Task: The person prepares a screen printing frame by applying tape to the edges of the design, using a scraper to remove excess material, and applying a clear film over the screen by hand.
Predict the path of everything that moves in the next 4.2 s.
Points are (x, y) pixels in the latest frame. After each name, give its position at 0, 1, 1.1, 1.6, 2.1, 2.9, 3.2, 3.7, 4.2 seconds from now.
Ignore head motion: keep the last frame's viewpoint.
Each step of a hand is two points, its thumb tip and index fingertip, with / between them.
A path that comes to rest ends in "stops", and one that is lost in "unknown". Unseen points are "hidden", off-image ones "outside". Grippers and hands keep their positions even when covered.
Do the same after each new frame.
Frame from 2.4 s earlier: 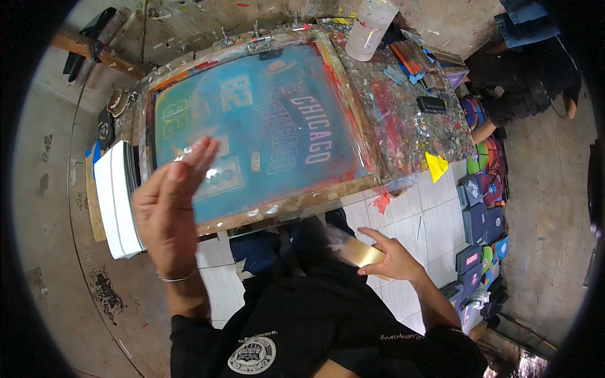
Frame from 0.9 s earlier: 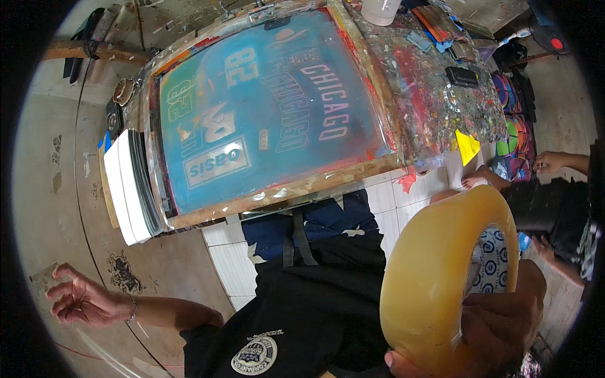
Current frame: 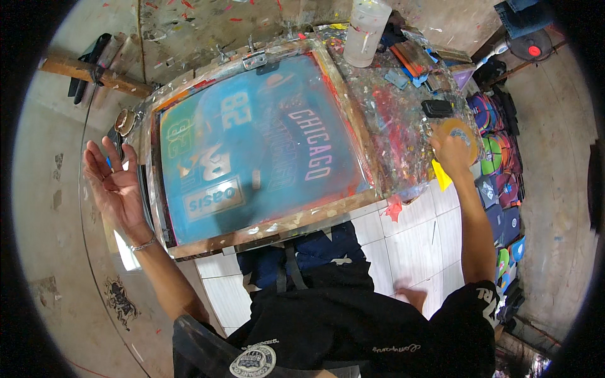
strip of clear tape: (203, 348) (269, 235) (257, 180) (288, 161) stops
left hand: (82, 180)/(84, 157) (128, 87)/(140, 70) (166, 66)/(177, 56) (267, 84)/(263, 79) (271, 91)/(265, 82) (272, 92)/(263, 81) (273, 92)/(260, 80) (272, 91)/(251, 75) (272, 91)/(249, 74)
right hand: (429, 139)/(431, 125) (346, 281)/(343, 256) (332, 273)/(329, 228) (299, 286)/(306, 230) (297, 288)/(304, 230) (295, 291)/(304, 229) stops

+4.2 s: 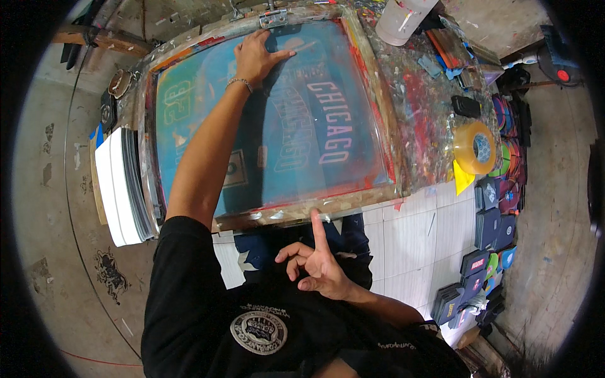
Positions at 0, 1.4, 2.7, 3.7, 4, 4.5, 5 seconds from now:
left hand: (293, 54)/(268, 33) (283, 40)/(274, 40) (293, 49)/(283, 45) (297, 64)/(282, 43) (302, 79)/(282, 44) (307, 105)/(269, 47) (313, 134)/(283, 66)
right hand: (300, 285)/(315, 211) (302, 303)/(313, 215) (298, 287)/(314, 214) unknown

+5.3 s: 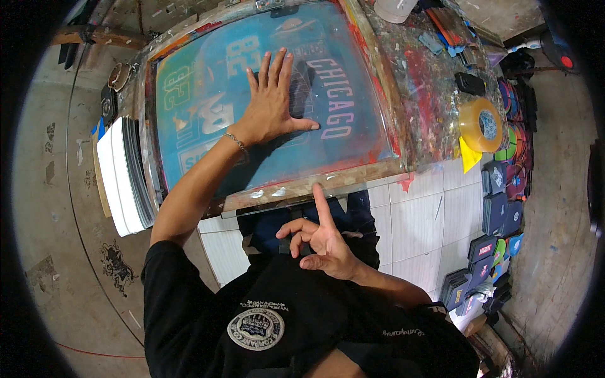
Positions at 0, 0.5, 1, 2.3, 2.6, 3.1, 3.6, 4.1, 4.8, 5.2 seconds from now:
strip of clear tape: (303, 110) (303, 107) (296, 108) (294, 74) (275, 44) (281, 12) (308, 74) (305, 104) stops
right hand: (302, 265)/(316, 186) (305, 258)/(317, 185) (327, 216)/(319, 202) outside outside outside (334, 129)/(325, 161) (322, 200)/(315, 213) unknown

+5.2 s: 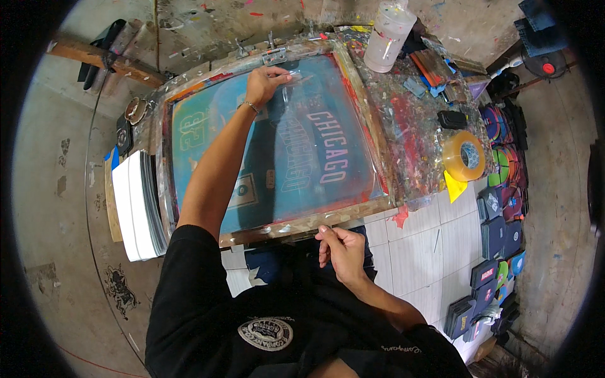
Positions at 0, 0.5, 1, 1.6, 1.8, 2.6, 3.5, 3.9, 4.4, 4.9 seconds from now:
left hand: (290, 78)/(285, 74) (289, 82)/(283, 78) (289, 82)/(283, 78) (291, 84)/(275, 70) (292, 88)/(274, 68) (293, 91)/(275, 72) (293, 91)/(274, 70) (292, 91)/(273, 69) (295, 94)/(269, 66) (304, 131)/(278, 86)

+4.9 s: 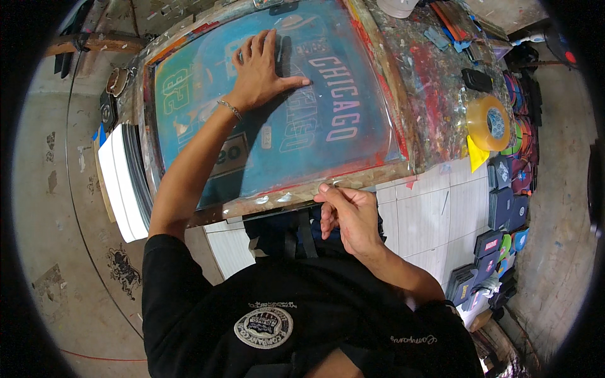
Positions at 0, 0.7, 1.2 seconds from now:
left hand: (304, 80)/(272, 30) (309, 92)/(274, 42) (298, 73)/(261, 32)

